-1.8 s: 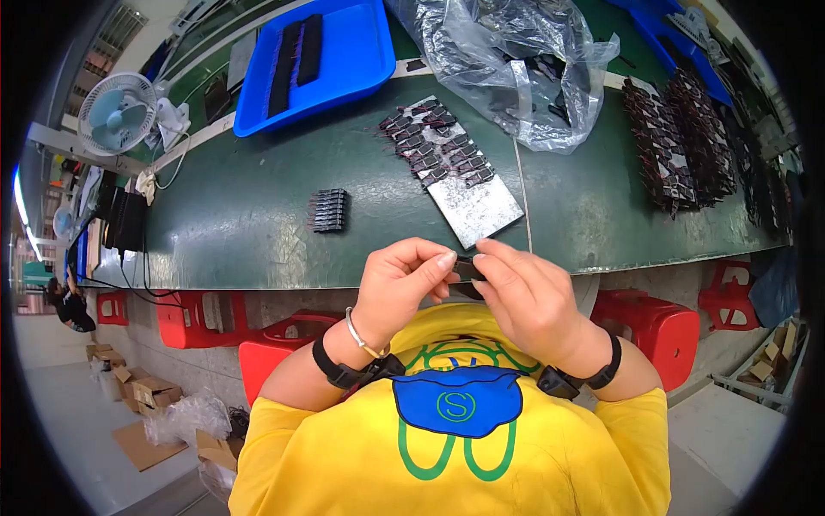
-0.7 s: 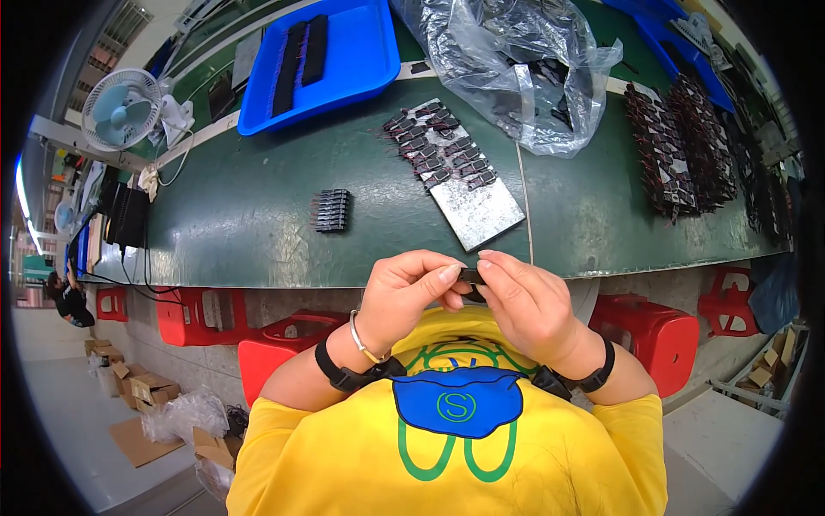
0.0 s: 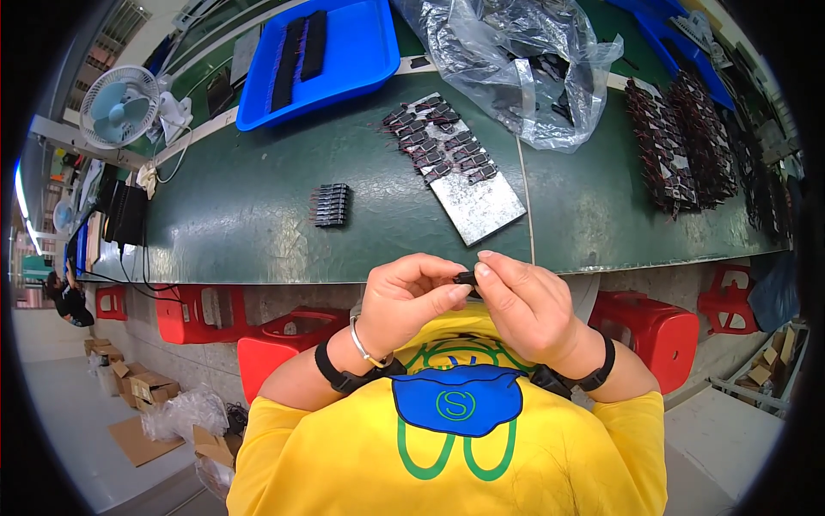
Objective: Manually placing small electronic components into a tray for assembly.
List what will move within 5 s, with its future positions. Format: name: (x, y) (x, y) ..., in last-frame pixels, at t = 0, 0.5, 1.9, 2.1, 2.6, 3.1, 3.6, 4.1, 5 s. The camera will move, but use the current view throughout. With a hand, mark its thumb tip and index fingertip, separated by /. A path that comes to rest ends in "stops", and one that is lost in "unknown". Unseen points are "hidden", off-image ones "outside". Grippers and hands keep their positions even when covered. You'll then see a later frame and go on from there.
small black wired component: (465, 279) (462, 279) (467, 288) (467, 295) (469, 294) (466, 289) (458, 293) (456, 291) (461, 286)
left hand: (455, 290)/(460, 273) (457, 290)/(457, 272) (445, 298)/(445, 283) (451, 302)/(449, 289) (449, 303)/(449, 288) (446, 302)/(453, 277) (443, 300)/(444, 286) (440, 296)/(447, 280) (443, 292)/(444, 277)
right hand: (494, 284)/(485, 267) (492, 287)/(484, 272) (473, 307)/(471, 280) (474, 309)/(472, 286) (475, 305)/(480, 291) (472, 303)/(479, 290) (459, 308)/(469, 290) (458, 307)/(471, 289) (462, 296)/(467, 279)

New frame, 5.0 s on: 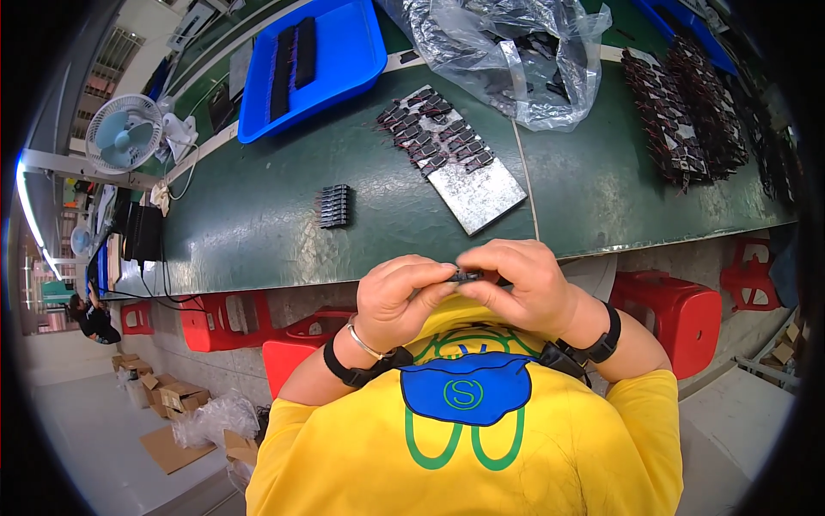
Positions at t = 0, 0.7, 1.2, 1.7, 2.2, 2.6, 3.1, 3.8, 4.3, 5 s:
small black wired component: (464, 276) (461, 281) (459, 285) (455, 289) (459, 279) (462, 285) (464, 286) (452, 278) (451, 289) (337, 239)
left hand: (447, 284)/(446, 268) (448, 292)/(449, 274) (455, 295)/(458, 279) (453, 297)/(453, 290) (457, 292)/(456, 266) (453, 299)/(453, 277) (447, 295)/(445, 283) (437, 289)/(439, 272) (443, 295)/(440, 278) (326, 247)/(321, 239)
right hand: (465, 286)/(468, 269) (469, 293)/(469, 269) (469, 294)/(465, 277) (466, 301)/(468, 288) (469, 290)/(473, 278) (472, 291)/(472, 281) (465, 300)/(473, 282) (451, 293)/(461, 275) (456, 299)/(460, 287) (489, 283)/(494, 274)

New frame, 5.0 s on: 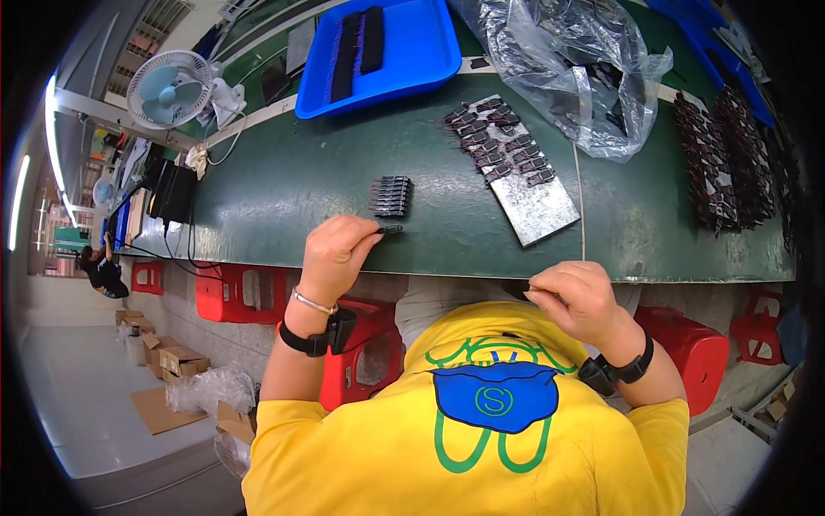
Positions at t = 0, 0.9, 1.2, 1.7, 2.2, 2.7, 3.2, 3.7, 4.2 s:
small black wired component: (540, 178) (540, 178) (540, 178) (540, 178) (541, 179) (551, 188) (521, 262) (535, 271) (538, 274)
black plastic casing shell: hidden hidden hidden hidden (562, 174) (567, 190) (527, 266) (538, 275) (539, 277)
left hand: (375, 236)/(372, 227) (417, 263)/(408, 263) (448, 279)/(435, 278) (463, 278)/(446, 279) (460, 280)/(445, 280) (459, 278)/(444, 279) (505, 260)/(511, 247) (511, 275)/(514, 263) (521, 288)/(526, 273)
right hand: (532, 295)/(540, 287) (578, 227)/(582, 224) (630, 122)/(630, 107) (600, 113)/(597, 103) (554, 188)/(551, 171) (562, 199)/(562, 179) (533, 274)/(531, 255) (532, 286)/(540, 259) (537, 286)/(541, 262)

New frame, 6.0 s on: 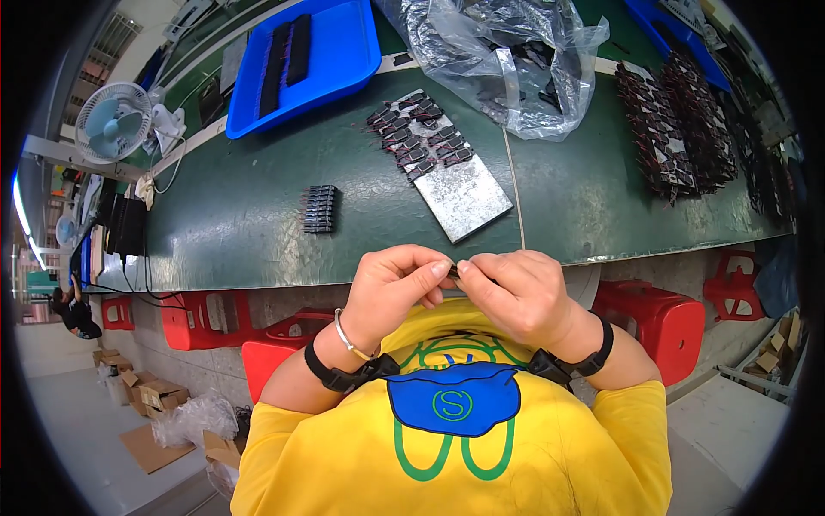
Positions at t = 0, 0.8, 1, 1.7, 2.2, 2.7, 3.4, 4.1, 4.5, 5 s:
small black wired component: (455, 271) (468, 251) (458, 246) (442, 239) (443, 237) (443, 234) (459, 253) (467, 258) (466, 268) (461, 281)
black plastic casing shell: (458, 272) (472, 252) (462, 247) (444, 239) (446, 238) (446, 236) hidden hidden hidden hidden
black plastic casing cover: hidden hidden hidden hidden (534, 96) (537, 97) (461, 247) (469, 258) (468, 267) (462, 280)
left hand: (440, 264)/(448, 265) (428, 239)/(440, 242) (417, 235)/(428, 237) (403, 229)/(413, 231) (403, 230)/(414, 230) (403, 229)/(414, 229) (440, 241)/(449, 241) (446, 255)/(458, 251) (448, 277)/(458, 267) (443, 289)/(453, 276)
right hand: (481, 289)/(468, 267) (504, 249)/(513, 213) (551, 166)/(559, 136) (528, 108)/(527, 99) (545, 101)/(545, 97) (542, 104)/(545, 97) (477, 266)/(473, 245) (484, 265)/(481, 245) (486, 274)/(482, 252) (483, 281)/(476, 266)

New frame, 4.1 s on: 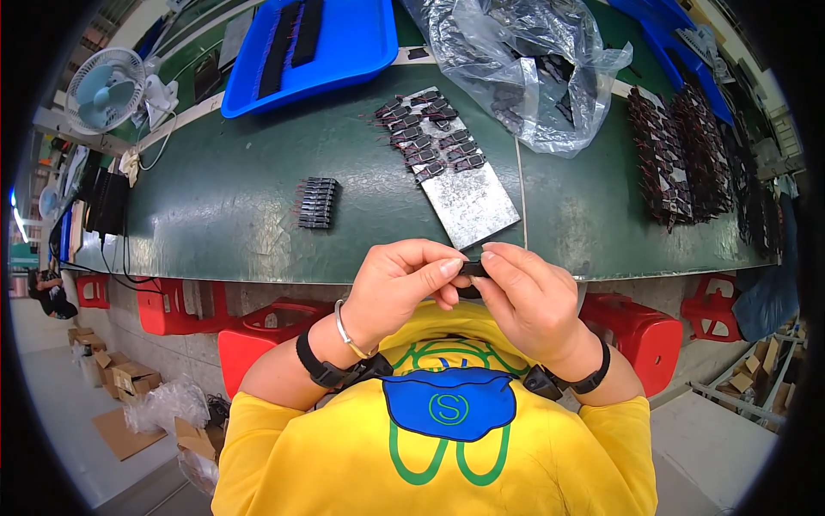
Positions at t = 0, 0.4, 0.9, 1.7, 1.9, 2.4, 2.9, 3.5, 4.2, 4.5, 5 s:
small black wired component: (472, 268) (471, 279) (465, 292) (461, 297) (457, 296) (452, 299) (457, 309) (455, 310) (452, 318) (455, 322) (454, 310)
black plastic casing cover: (474, 268) (472, 278) (467, 291) hidden hidden hidden hidden hidden hidden hidden hidden
left hand: (450, 264)/(462, 260) (451, 286)/(462, 277) (446, 298)/(457, 286) (452, 309)/(454, 293) (448, 306)/(446, 294) (434, 308)/(428, 299) (438, 315)/(434, 305) (440, 318)/(439, 304) (449, 327)/(452, 310) (451, 331)/(452, 315) (447, 319)/(448, 304)
right hand: (487, 277)/(490, 257) (489, 286)/(490, 265) (486, 293)/(484, 279) (486, 298)/(480, 284) (480, 305)/(475, 283) (464, 319)/(461, 285) (469, 322)/(468, 299) (465, 319)/(471, 304) (461, 328)/(469, 311) (460, 335)/(466, 317) (461, 323)/(464, 299)

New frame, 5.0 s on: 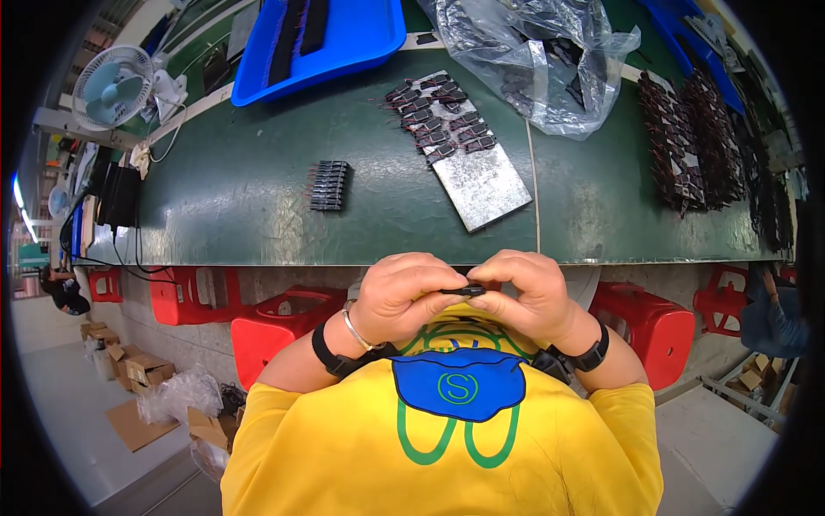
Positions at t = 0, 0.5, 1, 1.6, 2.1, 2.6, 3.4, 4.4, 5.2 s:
small black wired component: (465, 290) (464, 288) (460, 282) (465, 285) (472, 289) (460, 283) (464, 287) (328, 217) (322, 212)
left hand: (458, 300)/(460, 284) (457, 298)/(460, 277) (447, 288)/(448, 275) (453, 296)/(456, 279) (457, 296)/(457, 286) (457, 297)/(457, 278) (452, 294)/(450, 284) (320, 226)/(313, 219) (388, 249)/(383, 244)
right hand: (473, 304)/(476, 279) (475, 306)/(480, 286) (471, 303)/(474, 279) (477, 295)/(482, 281) (472, 299)/(476, 285) (469, 290)/(469, 275) (462, 295)/(466, 283) (524, 233)/(529, 227) (527, 194)/(527, 180)

